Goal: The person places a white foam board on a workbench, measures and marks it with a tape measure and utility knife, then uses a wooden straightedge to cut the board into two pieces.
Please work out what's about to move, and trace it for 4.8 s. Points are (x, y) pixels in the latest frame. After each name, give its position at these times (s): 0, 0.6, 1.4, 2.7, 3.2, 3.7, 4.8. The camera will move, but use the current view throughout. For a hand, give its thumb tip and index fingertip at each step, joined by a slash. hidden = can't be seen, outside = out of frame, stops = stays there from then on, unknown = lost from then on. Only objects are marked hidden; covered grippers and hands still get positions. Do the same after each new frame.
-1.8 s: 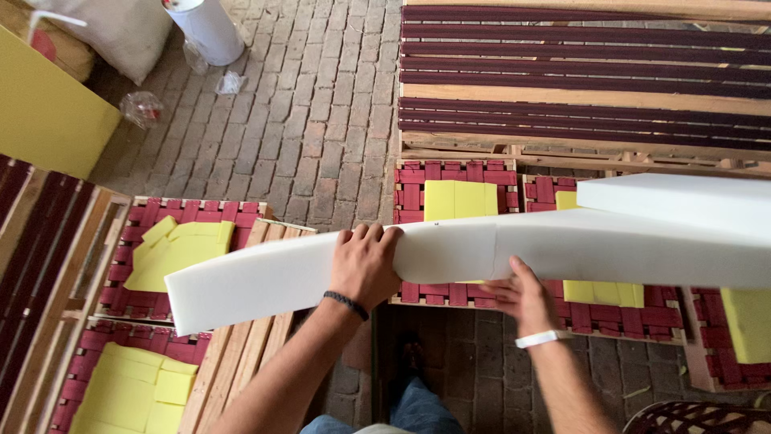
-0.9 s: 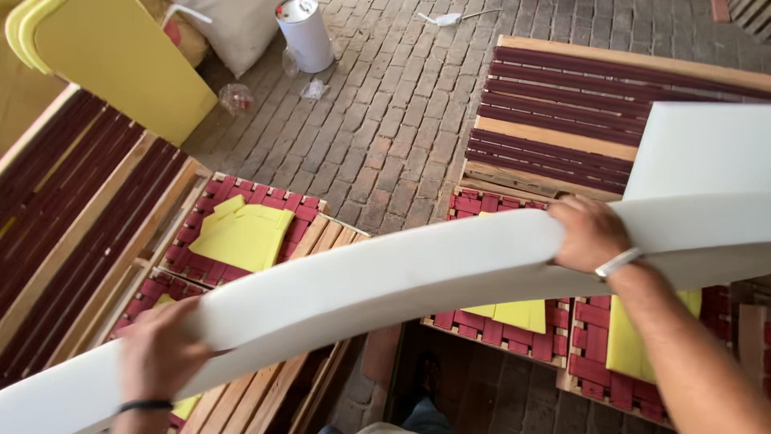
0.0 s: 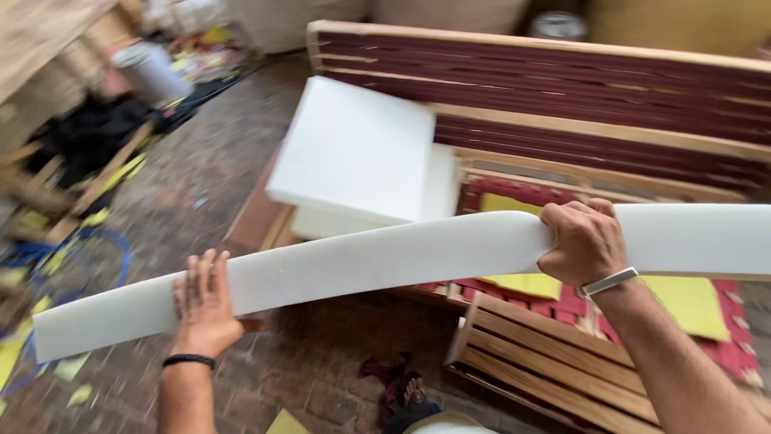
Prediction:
long white foam board: (458, 247) (282, 206) (158, 168) outside (89, 86) (36, 89) (65, 61)
left hand: (267, 327)/(220, 248) (76, 392)/outside outside outside outside outside/(91, 10) outside
right hand: (552, 244)/(546, 229) (269, 132)/(251, 122) (16, 90)/outside outside (89, 20)/(97, 21) (150, 1)/(163, 1) outside

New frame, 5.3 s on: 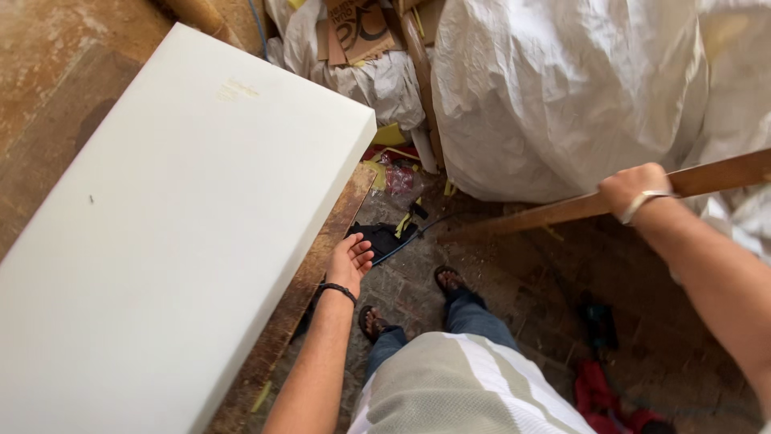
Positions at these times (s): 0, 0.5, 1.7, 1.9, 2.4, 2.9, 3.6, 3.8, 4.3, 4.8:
long white foam board: (151, 259) (151, 259) (151, 259) (151, 259) (151, 259) (31, 431) outside (42, 416) (92, 397) (88, 408)
long wooden straightedge: (626, 197) (617, 117) hidden hidden hidden hidden hidden hidden hidden hidden
left hand: (353, 236)/(361, 238) (368, 241)/(374, 240) outside outside outside outside outside outside outside outside
right hand: (617, 197)/(616, 198) (577, 167)/(569, 161) outside outside outside outside outside outside outside outside

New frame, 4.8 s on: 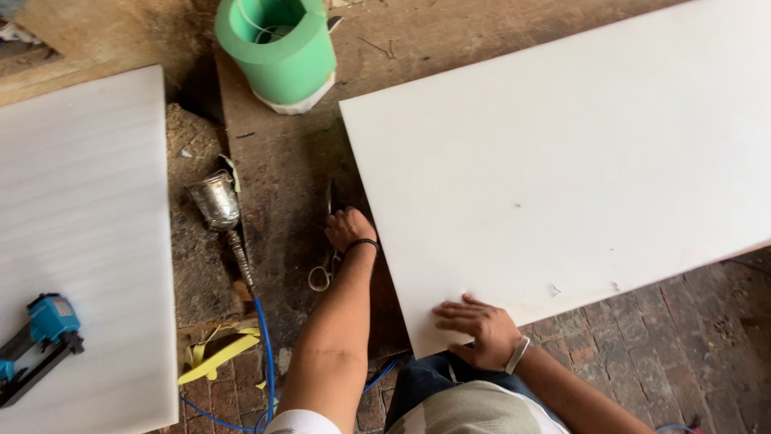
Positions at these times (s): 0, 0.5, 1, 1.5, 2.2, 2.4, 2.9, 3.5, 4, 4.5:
long white foam board: (638, 151) (619, 163) stops
blue tape measure: hidden hidden (495, 265) outside outside outside outside outside outside outside
long flat steel blade: hidden hidden (619, 216) outside outside outside outside outside outside outside
left hand: (356, 214)/(355, 218) (354, 202)/(346, 201) (513, 272)/(504, 259) outside outside outside outside outside outside outside
right hand: (451, 336)/(437, 319) (510, 263)/(504, 256) (548, 251)/(533, 239) outside/(762, 305) outside outside outside outside outside outside

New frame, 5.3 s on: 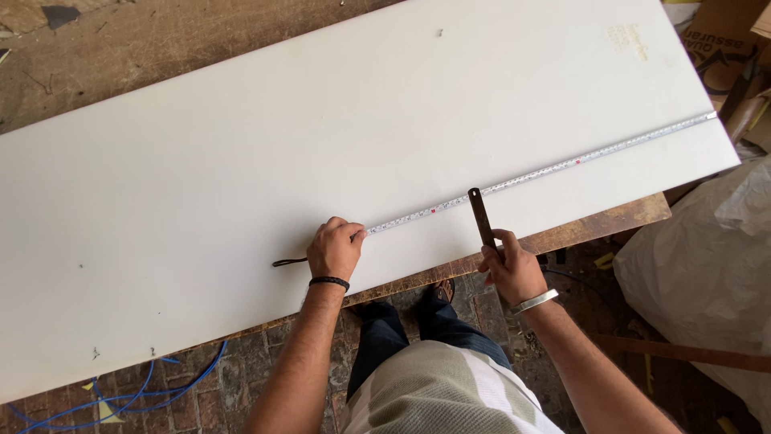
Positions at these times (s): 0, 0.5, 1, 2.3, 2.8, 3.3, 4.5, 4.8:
blue tape measure: (346, 236) (364, 221) (359, 219) (357, 227) (355, 228) (356, 228) (372, 87) (354, 62)
long flat steel blade: (489, 241) (489, 251) (489, 255) (487, 260) (481, 255) (488, 268) (483, 204) (470, 181)
left hand: (364, 234)/(359, 232) (378, 219)/(380, 223) (374, 219)/(371, 221) (371, 224)/(367, 226) (369, 224)/(366, 227) (368, 223)/(365, 226) (388, 88)/(389, 91) (370, 64)/(371, 68)
right hand: (483, 251)/(489, 235) (483, 255)/(489, 234) (481, 256)/(487, 228) (478, 246)/(474, 221) (480, 245)/(473, 224) (475, 250)/(473, 226) (466, 181)/(464, 158) (453, 155)/(449, 134)

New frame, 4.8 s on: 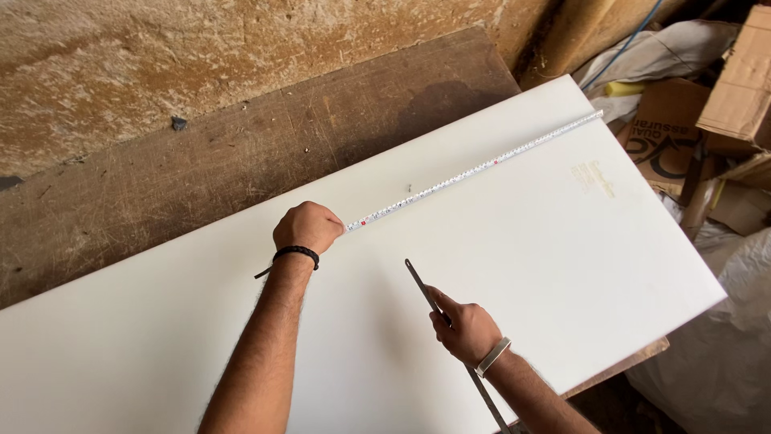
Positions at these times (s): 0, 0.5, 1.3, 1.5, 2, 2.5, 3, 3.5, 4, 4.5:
blue tape measure: (322, 228) (305, 224) (305, 229) (306, 228) (305, 226) (308, 231) (309, 230) (307, 228) (330, 251) (284, 309)
long flat steel blade: (455, 342) (443, 310) (420, 270) (419, 270) (413, 267) (419, 280) (425, 286) (425, 289) (444, 300) (481, 318)
left hand: (339, 228)/(340, 230) (322, 224)/(322, 226) (323, 223)/(320, 226) (323, 223)/(320, 226) (324, 224)/(320, 225) (325, 225)/(322, 227) (325, 225)/(322, 227) (322, 223)/(320, 225) (346, 243)/(345, 246) (308, 297)/(304, 298)
right hand: (435, 314)/(427, 286) (420, 281)/(418, 254) (402, 244)/(395, 222) (401, 242)/(392, 220) (400, 243)/(393, 221) (401, 246)/(394, 225) (402, 246)/(395, 226) (404, 255)/(396, 232) (436, 266)/(439, 262) (481, 344)/(476, 332)

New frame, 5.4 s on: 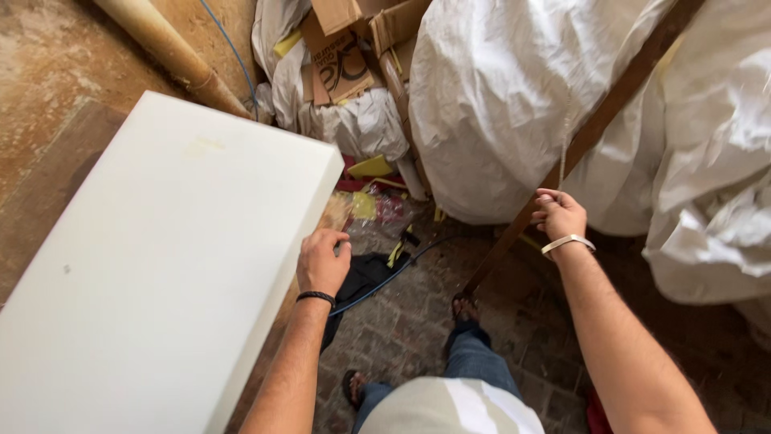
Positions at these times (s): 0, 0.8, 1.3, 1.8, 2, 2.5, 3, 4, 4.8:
long wooden straightedge: (599, 121) (535, 117) (252, 261) (106, 362) (107, 367) (121, 363) (123, 364) (145, 371) (150, 367)
long flat steel blade: (563, 166) (535, 133) (248, 231) (233, 331) (203, 347) (223, 347) (238, 349) (233, 346) (236, 342)
left hand: (346, 247)/(343, 241) (413, 252)/(406, 243) (319, 271)/(319, 275) (99, 340)/(127, 335) (130, 324)/(95, 341) (153, 323)/(107, 326) (151, 324)/(103, 326) stops
right hand: (540, 194)/(535, 190) (525, 140)/(520, 138) (235, 238)/(232, 245) (271, 342)/(267, 338) (229, 365)/(233, 353) (244, 366)/(256, 362) (248, 375)/(258, 376) (245, 374)/(253, 376) (250, 367)/(258, 367)

